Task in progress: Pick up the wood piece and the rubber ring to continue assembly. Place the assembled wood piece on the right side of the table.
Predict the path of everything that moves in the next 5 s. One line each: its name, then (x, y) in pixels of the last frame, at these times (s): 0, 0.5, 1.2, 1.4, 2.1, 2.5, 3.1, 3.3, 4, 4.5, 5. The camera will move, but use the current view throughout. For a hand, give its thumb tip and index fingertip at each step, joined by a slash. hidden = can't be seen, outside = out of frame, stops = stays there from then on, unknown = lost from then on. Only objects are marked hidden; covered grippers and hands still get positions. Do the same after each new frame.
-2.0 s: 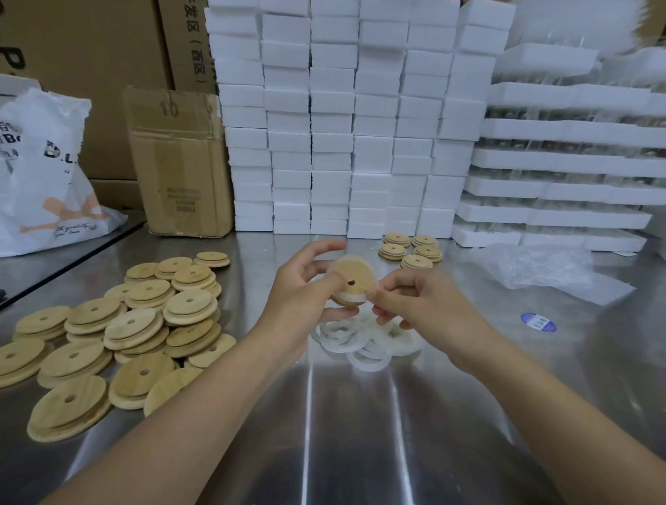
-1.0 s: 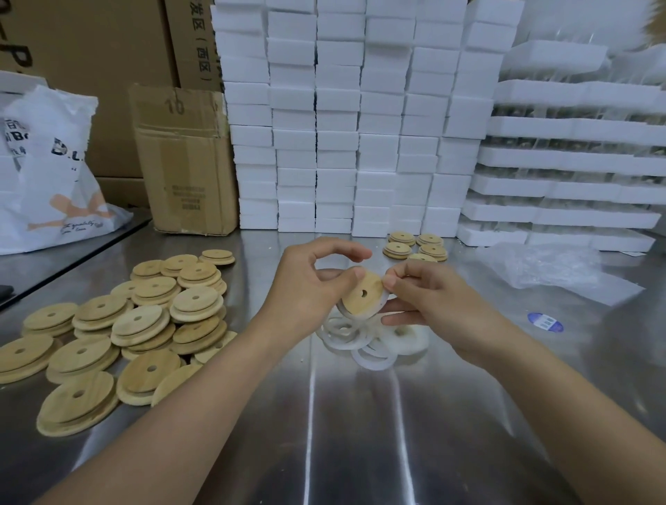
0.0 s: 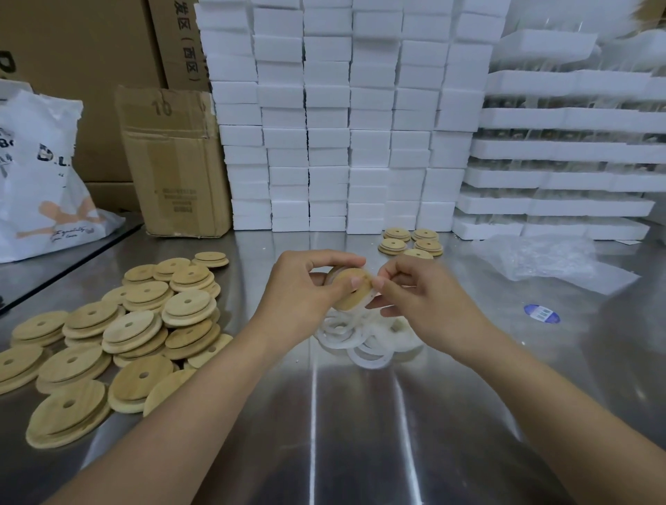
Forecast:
round wooden lid with hole: (351, 288) (344, 279) (342, 266) (341, 260) (361, 263) (359, 266) (359, 268) (361, 270) (451, 294) (431, 270) (431, 270)
translucent white rubber ring: (351, 291) (347, 285) (344, 271) (341, 263) (360, 266) (358, 267) (359, 268) (361, 271) (451, 297) hidden hidden
left hand: (360, 279)/(362, 263) (352, 268)/(353, 251) (344, 251)/(344, 236) (338, 247)/(337, 231) (364, 279)/(354, 257) (363, 282)/(356, 261) (359, 274)/(350, 252) (361, 266)/(352, 237) (365, 316)/(367, 303) stops
right hand: (376, 278)/(381, 291) (373, 283)/(377, 290) (366, 282)/(370, 291) (359, 282)/(365, 290) (376, 269)/(381, 252) (377, 272)/(385, 266) (382, 261)/(390, 252) (370, 275)/(377, 251) (459, 284)/(473, 297) (425, 294)/(420, 299) (379, 325)/(390, 315)

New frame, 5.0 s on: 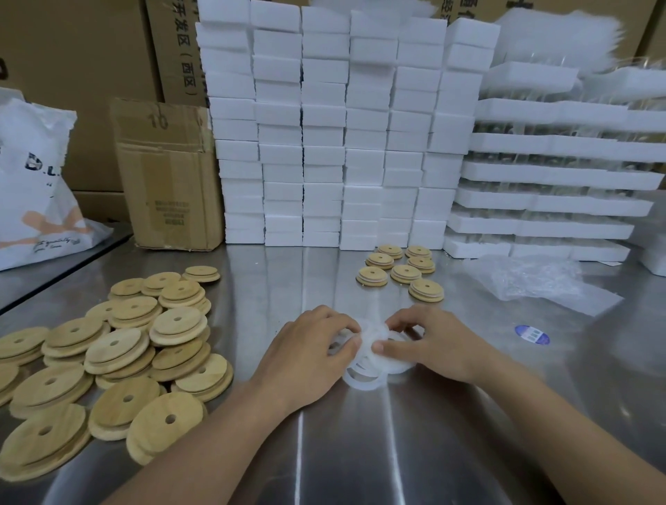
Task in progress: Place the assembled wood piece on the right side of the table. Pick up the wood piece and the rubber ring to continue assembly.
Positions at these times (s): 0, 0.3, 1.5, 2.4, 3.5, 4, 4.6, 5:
round wooden lid with hole: (178, 324) (178, 324) (299, 330) (318, 307) (368, 316) (362, 317) stops
translucent white rubber ring: hidden hidden hidden (381, 297) (366, 316) (361, 314) stops
left hand: (357, 335)/(360, 327) (328, 313)/(336, 304) (312, 328)/(307, 304) (314, 293)/(323, 299) (359, 317)/(372, 302) (352, 309)/(364, 295) (346, 309)/(360, 293) (345, 304)/(359, 288)
right hand: (373, 345)/(384, 335) (376, 339)/(380, 324) (395, 315)/(401, 300) (389, 278)/(396, 287) (374, 296)/(380, 304) (371, 302)/(376, 301) (377, 296)/(376, 301) (379, 299)/(378, 303)

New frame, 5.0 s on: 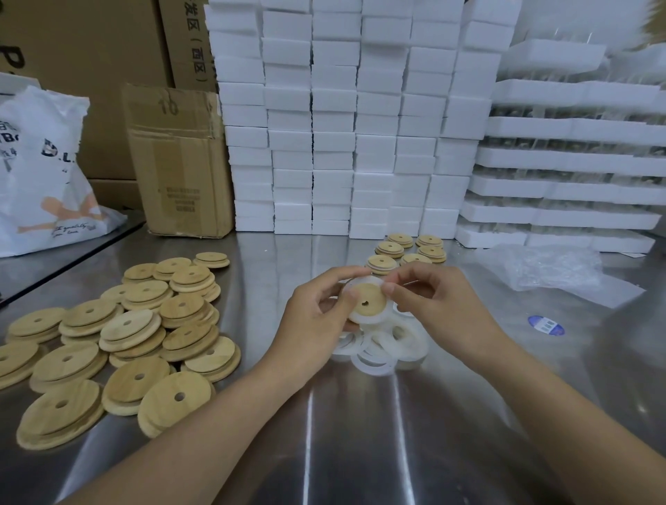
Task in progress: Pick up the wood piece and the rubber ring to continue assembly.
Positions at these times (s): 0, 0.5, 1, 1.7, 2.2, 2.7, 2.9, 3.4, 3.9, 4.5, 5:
round wooden lid with hole: (367, 301) (367, 301) (365, 295) (362, 289) (366, 303) (364, 295) (362, 297) (360, 288) (372, 309) (362, 300) (368, 300)
left hand: (352, 289)/(366, 274) (344, 288)/(359, 276) (347, 282)/(352, 272) (348, 286)/(348, 266) (367, 299)/(370, 268) (362, 292)/(365, 265) (361, 295)/(360, 268) (353, 287)/(353, 262) (374, 310)/(378, 272) (367, 300)/(370, 269) (369, 300)/(372, 261)
right hand: (387, 285)/(386, 289) (389, 288)/(389, 300) (390, 292)/(390, 300) (385, 298)/(388, 304) (384, 286)/(386, 291) (390, 285)/(391, 294) (381, 287)/(386, 296) (384, 289)/(385, 300) (384, 286)/(382, 287) (375, 290)/(381, 285) (390, 284)/(389, 289)

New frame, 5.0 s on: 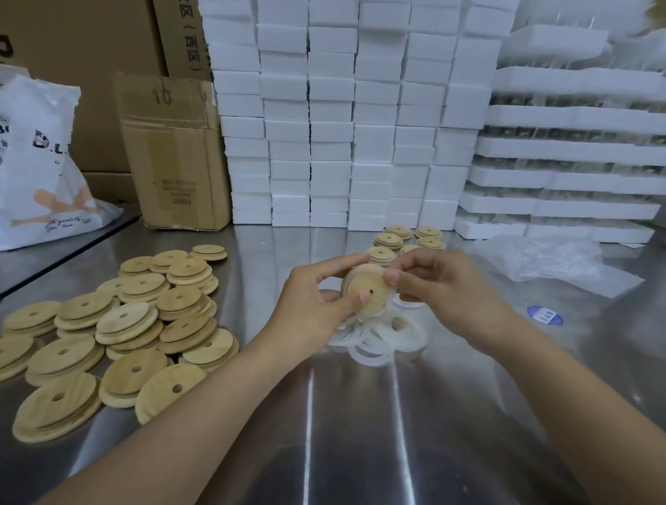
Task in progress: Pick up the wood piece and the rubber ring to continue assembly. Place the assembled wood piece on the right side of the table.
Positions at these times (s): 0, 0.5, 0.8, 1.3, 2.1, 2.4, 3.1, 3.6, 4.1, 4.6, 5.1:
round wooden lid with hole: (367, 291) (363, 290) (363, 300) (356, 290) (355, 291) (358, 291) (365, 279) (426, 273) (438, 288) (410, 260) (410, 260)
translucent white rubber ring: (367, 292) (363, 291) (364, 300) (356, 291) (362, 290) (358, 290) (365, 280) (426, 278) (437, 292) hidden hidden
left hand: (368, 291)/(370, 251) (363, 291)/(362, 263) (367, 300)/(379, 261) (358, 292)/(361, 254) (354, 299)/(358, 270) (358, 299)/(357, 272) (363, 274)/(356, 256) (359, 287)/(367, 274) (359, 302)/(367, 298) (342, 288)/(348, 285) (223, 349)/(248, 317)
right hand: (389, 275)/(388, 279) (382, 286)/(390, 293) (383, 284)/(383, 291) (383, 281)/(384, 290) (389, 284)/(391, 288) (376, 287)/(381, 283) (377, 277)/(384, 265) (440, 261)/(438, 259) (445, 284)/(452, 300) (410, 303)/(406, 301) (422, 293)/(419, 301)

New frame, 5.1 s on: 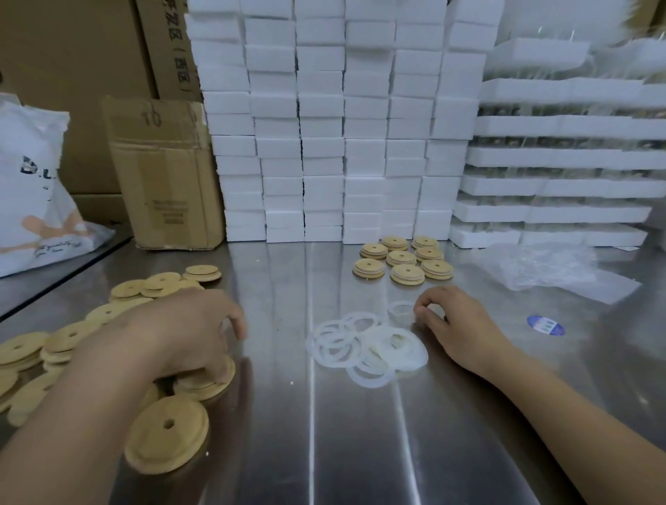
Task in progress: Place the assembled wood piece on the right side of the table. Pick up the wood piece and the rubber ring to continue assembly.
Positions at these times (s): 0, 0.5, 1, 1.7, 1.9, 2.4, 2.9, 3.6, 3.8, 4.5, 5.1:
round wooden lid with hole: (205, 378) (220, 368) (270, 340) (331, 312) (350, 318) (360, 315) (365, 316) (368, 324) (368, 321) (363, 310) (350, 297)
translucent white rubber ring: (404, 310) (404, 313) (404, 290) (374, 296) (369, 292) (357, 318) (364, 319) (367, 321) (369, 317) (362, 308) (353, 294)
left hand: (217, 376)/(242, 341) (238, 365)/(251, 334) (286, 342)/(285, 313) (344, 329)/(333, 291) (349, 323)/(345, 298) (337, 277)/(351, 298) (362, 309)/(364, 289) (360, 298)/(369, 294) (356, 296)/(366, 290) (349, 287)/(358, 281) (343, 282)/(346, 267)
right hand: (420, 307)/(418, 315) (422, 300)/(417, 309) (413, 282)/(414, 290) (400, 280)/(396, 279) (389, 273)/(388, 271) (371, 297)/(371, 299) (378, 295)/(379, 299) (380, 293)/(378, 299) (381, 290)/(379, 298) (384, 288)/(387, 298) (382, 296)/(382, 308)

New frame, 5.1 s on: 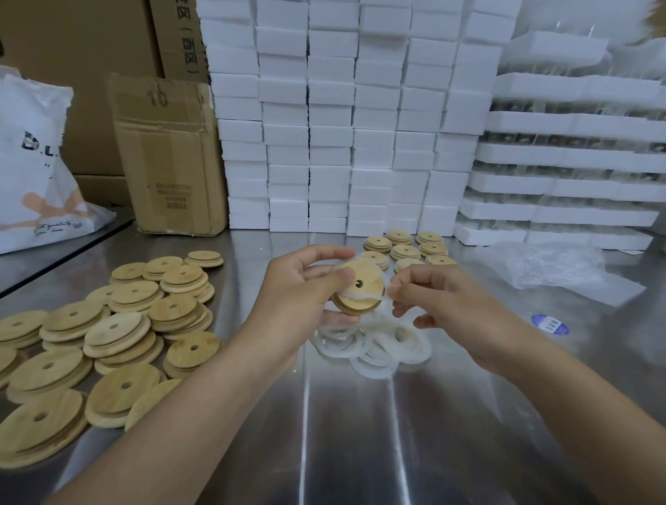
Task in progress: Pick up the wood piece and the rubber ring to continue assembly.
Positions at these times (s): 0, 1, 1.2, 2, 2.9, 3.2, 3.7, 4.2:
round wooden lid with hole: (358, 286) (354, 282) (354, 280) (362, 269) (359, 280) (358, 282) (351, 274) (346, 267)
translucent white rubber ring: (363, 282) (356, 283) (357, 281) (364, 273) (359, 281) (358, 283) (353, 276) (351, 273)
left hand: (351, 272)/(354, 256) (349, 275)/(344, 259) (349, 274)/(344, 256) (362, 269)/(341, 256) (380, 286)/(360, 250) (370, 283)/(356, 254) (361, 273)/(346, 248) (351, 260)/(338, 241)
right hand: (389, 287)/(389, 300) (377, 290)/(382, 310) (375, 291)/(379, 306) (384, 279)/(382, 289) (383, 282)/(383, 286) (386, 278)/(385, 287) (383, 274)/(380, 282) (378, 279)/(374, 291)

